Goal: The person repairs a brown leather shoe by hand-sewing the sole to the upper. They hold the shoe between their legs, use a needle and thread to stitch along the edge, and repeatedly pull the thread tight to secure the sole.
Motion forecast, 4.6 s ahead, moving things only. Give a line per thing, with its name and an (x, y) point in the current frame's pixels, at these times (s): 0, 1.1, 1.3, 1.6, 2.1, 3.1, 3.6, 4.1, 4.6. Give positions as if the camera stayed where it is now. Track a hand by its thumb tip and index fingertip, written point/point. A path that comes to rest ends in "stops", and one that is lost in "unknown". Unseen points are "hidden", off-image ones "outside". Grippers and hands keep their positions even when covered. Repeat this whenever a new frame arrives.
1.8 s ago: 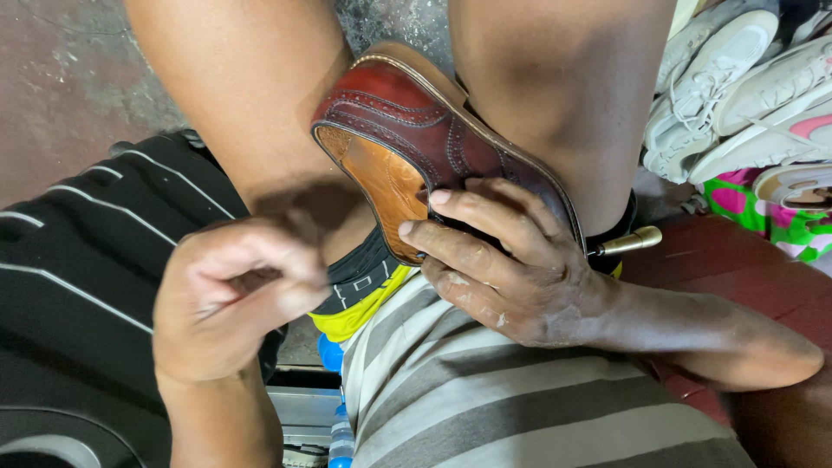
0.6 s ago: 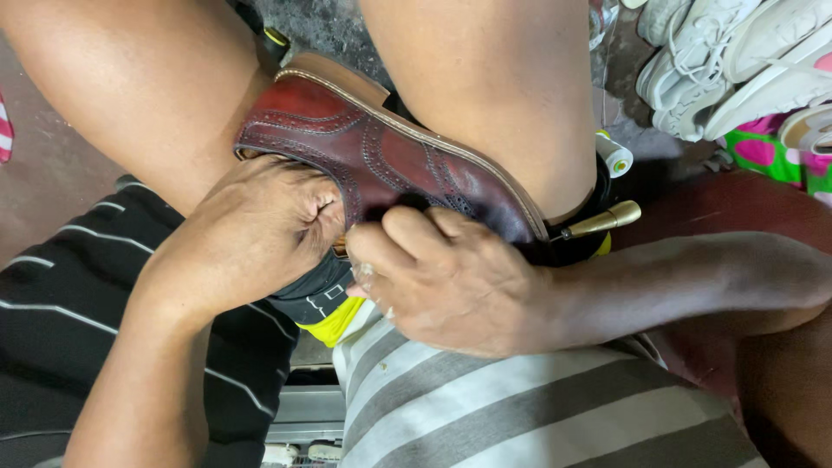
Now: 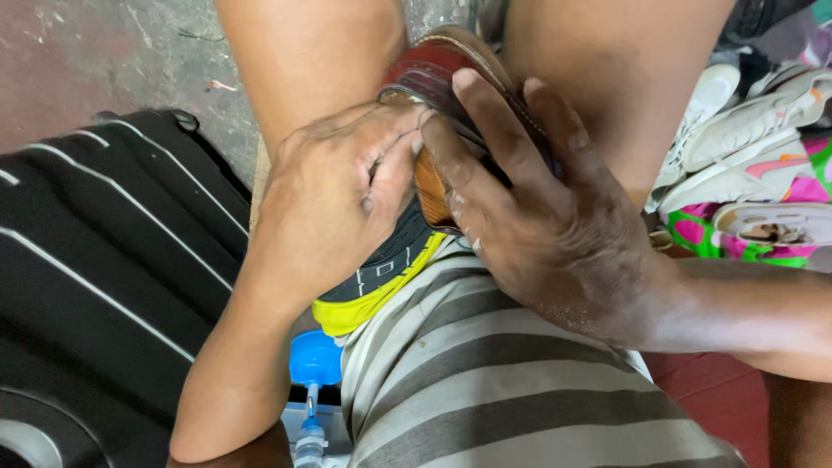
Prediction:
brown leather brogue shoe: (445, 110) (450, 130) (451, 120) (443, 102) (501, 156) (490, 160) (482, 170) (490, 171) (476, 173)
left hand: (414, 137)/(425, 108) (405, 170)/(425, 148) (406, 155)/(425, 134) (430, 174)/(447, 149) (447, 205)/(469, 171) (430, 192)/(452, 162) (432, 194)/(455, 162) (432, 197)/(456, 167) (465, 246)/(444, 193)
right hand: (456, 212)/(457, 160) (521, 233)/(482, 181) (494, 208)/(509, 183) (505, 231)/(484, 195) (516, 270)/(529, 261) (555, 270)/(565, 260) (588, 256)/(600, 254) (521, 269)/(529, 269) (510, 259)/(566, 201)

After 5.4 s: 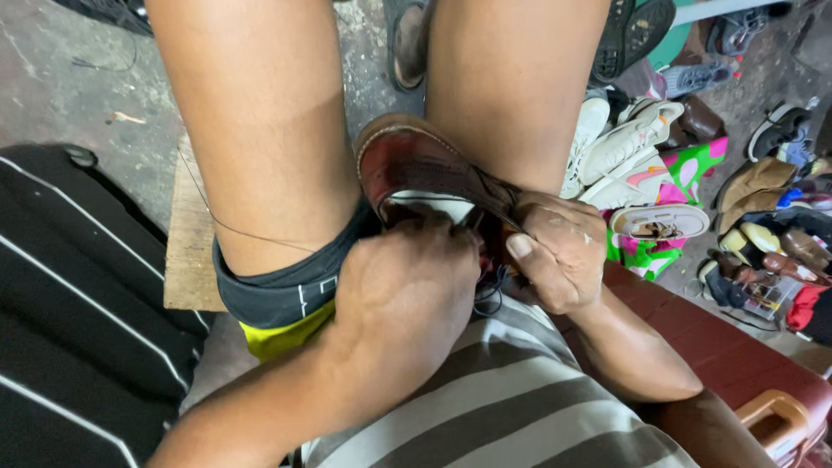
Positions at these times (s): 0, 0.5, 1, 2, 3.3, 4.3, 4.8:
brown leather brogue shoe: (439, 189) (452, 234) (463, 223) (455, 205) (453, 184) (469, 223) (464, 220)
left hand: (463, 263)/(465, 255) (458, 359)/(475, 316) (473, 337)/(485, 293) (460, 265)/(452, 246) (417, 239)/(420, 220) (429, 202)/(419, 202) (429, 197)/(414, 200)
right hand: (515, 240)/(541, 256) (553, 260)/(550, 263) (560, 246)/(558, 252) (503, 186)/(499, 202) (520, 209)/(491, 183) (517, 199)/(494, 208) (516, 198)/(484, 205)

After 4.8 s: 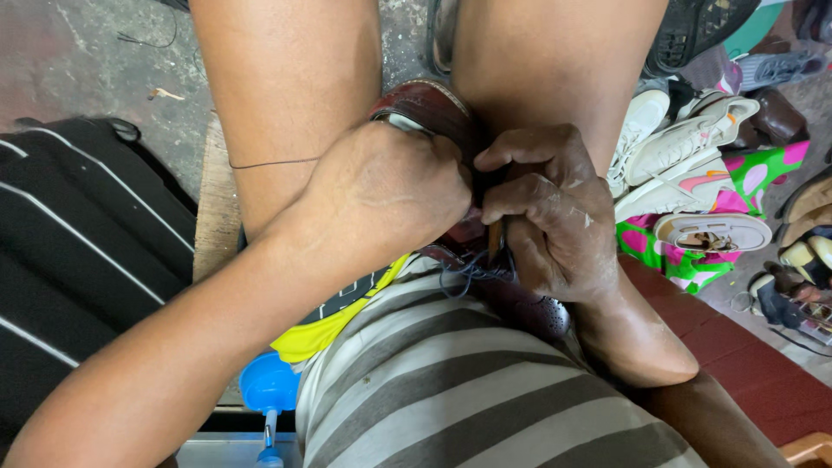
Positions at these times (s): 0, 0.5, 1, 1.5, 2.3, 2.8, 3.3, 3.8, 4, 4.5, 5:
brown leather brogue shoe: (468, 221) (454, 171) (441, 175) (408, 174) (434, 159) (502, 177) (486, 175) (492, 176) (489, 174) stops
black sewing thread: (273, 162) (273, 162) (273, 162) (387, 173) (254, 144) (288, 146) (348, 227) (377, 220) (362, 225) (357, 297) (380, 229)
left hand: (433, 194)/(417, 195) (303, 317)/(289, 262) (342, 218)/(354, 177) (363, 170)/(369, 139) (353, 199)/(370, 165) (400, 218)/(409, 195) (328, 199)/(317, 202) (375, 231)/(373, 207) (377, 241)/(367, 196) (371, 273)/(370, 262) (394, 204)/(388, 198)
right hand: (525, 202)/(489, 208) (498, 315)/(483, 233) (479, 284)/(455, 247) (454, 257)/(450, 198) (451, 263)/(441, 240) (459, 293)/(456, 265) (480, 301)/(462, 266) (462, 285)/(432, 235) (452, 272)/(423, 214) (447, 274)/(424, 215) (462, 306)/(451, 266)

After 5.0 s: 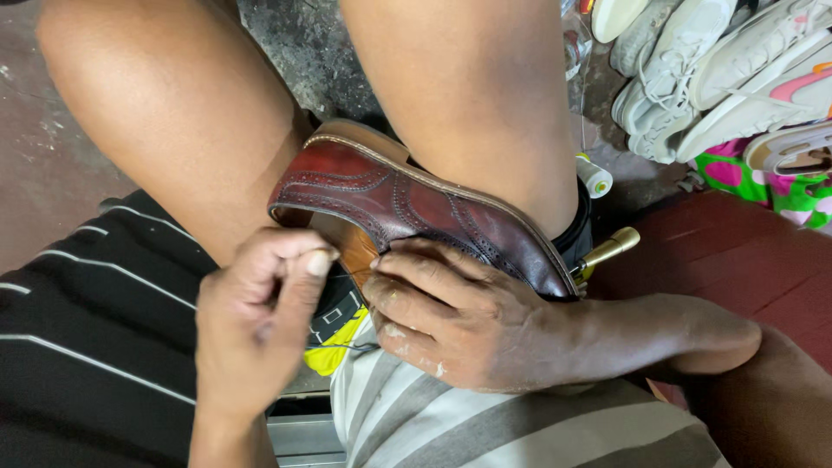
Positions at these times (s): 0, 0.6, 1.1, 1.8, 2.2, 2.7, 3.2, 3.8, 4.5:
brown leather brogue shoe: (416, 211) (414, 212) (415, 220) (414, 224) (427, 215) (433, 225) (394, 244) (405, 256) (398, 251)
black sewing thread: (346, 270) hidden hidden hidden hidden (264, 263) (237, 293) hidden hidden
left hand: (320, 264)/(319, 257) (365, 265)/(350, 265) (371, 301)/(366, 280) (357, 261)/(360, 250) (341, 280)/(359, 246) (387, 291)/(382, 271) (405, 301)/(413, 272) (399, 297)/(399, 275) (409, 312)/(415, 291)
right hand: (407, 356)/(386, 318) (430, 353)/(397, 316) (430, 377)/(400, 333) (394, 339)/(384, 309) (390, 321)/(396, 292) (406, 373)/(413, 338) (508, 331)/(490, 270) (584, 290)/(553, 271) (577, 291)/(545, 259)

